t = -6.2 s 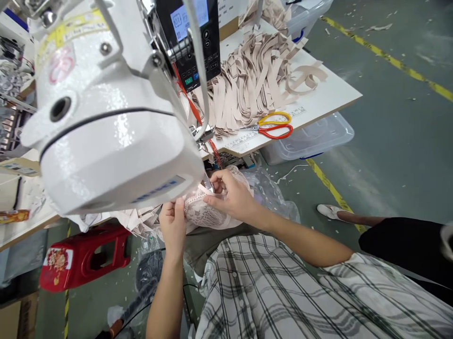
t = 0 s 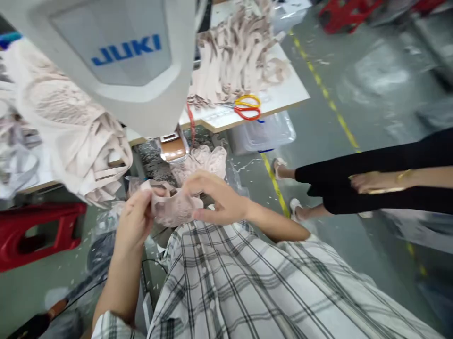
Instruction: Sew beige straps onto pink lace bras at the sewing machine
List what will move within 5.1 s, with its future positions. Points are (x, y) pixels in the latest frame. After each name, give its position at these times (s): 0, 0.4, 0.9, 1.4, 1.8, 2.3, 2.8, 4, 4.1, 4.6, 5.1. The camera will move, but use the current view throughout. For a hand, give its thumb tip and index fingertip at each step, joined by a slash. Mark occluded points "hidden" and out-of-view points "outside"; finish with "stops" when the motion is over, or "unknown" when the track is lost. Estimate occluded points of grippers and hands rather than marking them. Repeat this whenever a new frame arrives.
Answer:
pink lace bra with beige straps: (177, 193) (180, 191) (181, 182) (186, 177) (187, 169) (193, 166) (185, 168) (172, 174) (174, 173) (191, 165) (185, 164)
left hand: (148, 188)/(157, 193) (101, 172)/(113, 177) unknown
right hand: (192, 215)/(177, 199) (195, 195)/(193, 198) (224, 172)/(219, 174) (181, 183)/(176, 182) (187, 186)/(186, 185) (173, 167)/(172, 165) (176, 182)/(177, 167) (179, 181)/(177, 178) (180, 181)/(177, 178) (188, 179)/(187, 177) (197, 169)/(191, 169)

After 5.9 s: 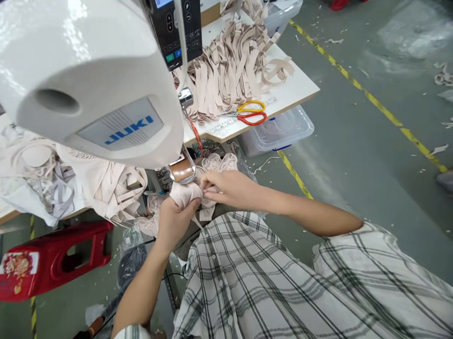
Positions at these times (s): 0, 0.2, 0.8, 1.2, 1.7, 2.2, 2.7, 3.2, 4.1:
pink lace bra with beige straps: (197, 191) (198, 190) (191, 192) (179, 197) (188, 184) (192, 186) (195, 183) (193, 184) (190, 185)
left hand: (198, 199)/(198, 203) (200, 198)/(196, 204) (195, 193)/(194, 192) (135, 223)/(147, 186) (184, 198)/(177, 175) (185, 196)/(182, 178) (183, 196)/(167, 173) (178, 190)/(182, 176) (186, 190)/(184, 170)
right hand: (207, 194)/(203, 189) (206, 195)/(203, 194) (202, 192)/(202, 195) (189, 190)/(188, 192) (187, 168)/(196, 165) (187, 169)/(195, 168) (185, 166)/(189, 169) (183, 169)/(191, 171) (188, 165)/(185, 166)

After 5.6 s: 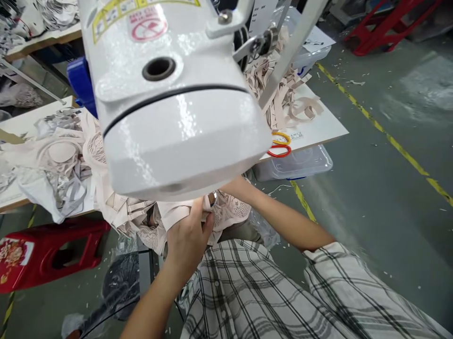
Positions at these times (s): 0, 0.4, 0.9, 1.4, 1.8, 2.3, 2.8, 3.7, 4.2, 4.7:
pink lace bra with beige straps: (209, 212) (210, 210) (211, 208) (216, 206) (215, 212) (239, 218) (223, 215) (232, 215) (229, 222) (220, 220)
red and yellow scissors: (276, 145) (276, 145) (276, 145) (276, 145) (276, 145) (276, 145) (276, 145) (276, 145) (272, 138) (278, 191)
left hand: (207, 213)/(199, 192) (208, 211)/(200, 192) (209, 212)/(200, 191) (210, 213)/(202, 189) (211, 216)/(185, 190) (245, 261)/(232, 229) (222, 234)/(218, 247) (211, 220)/(210, 233) (201, 221)/(201, 225) (196, 219)/(197, 225)

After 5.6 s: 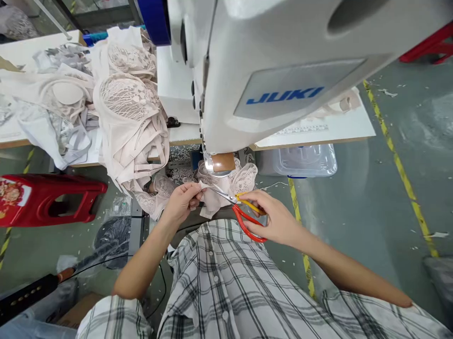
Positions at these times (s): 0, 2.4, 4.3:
pink lace bra with beige straps: (219, 186) (224, 188) (230, 174)
red and yellow scissors: (243, 209) (292, 122) (292, 122)
left hand: (201, 185)/(202, 194) (239, 238)/(221, 181) (226, 182)/(222, 154)
right hand: (245, 218)/(237, 200) (243, 170)/(240, 171) unknown

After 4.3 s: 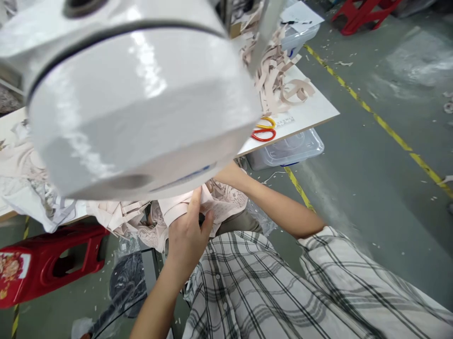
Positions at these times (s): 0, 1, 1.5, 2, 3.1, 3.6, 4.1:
pink lace bra with beige straps: (209, 203) (214, 201) (214, 202) (217, 203) (219, 217) (215, 220) (232, 194)
left hand: (207, 212)/(195, 186) (208, 215)/(198, 191) (209, 217)/(199, 192) (230, 229)/(203, 201) (207, 252)/(214, 263) (219, 250)/(197, 231) unknown

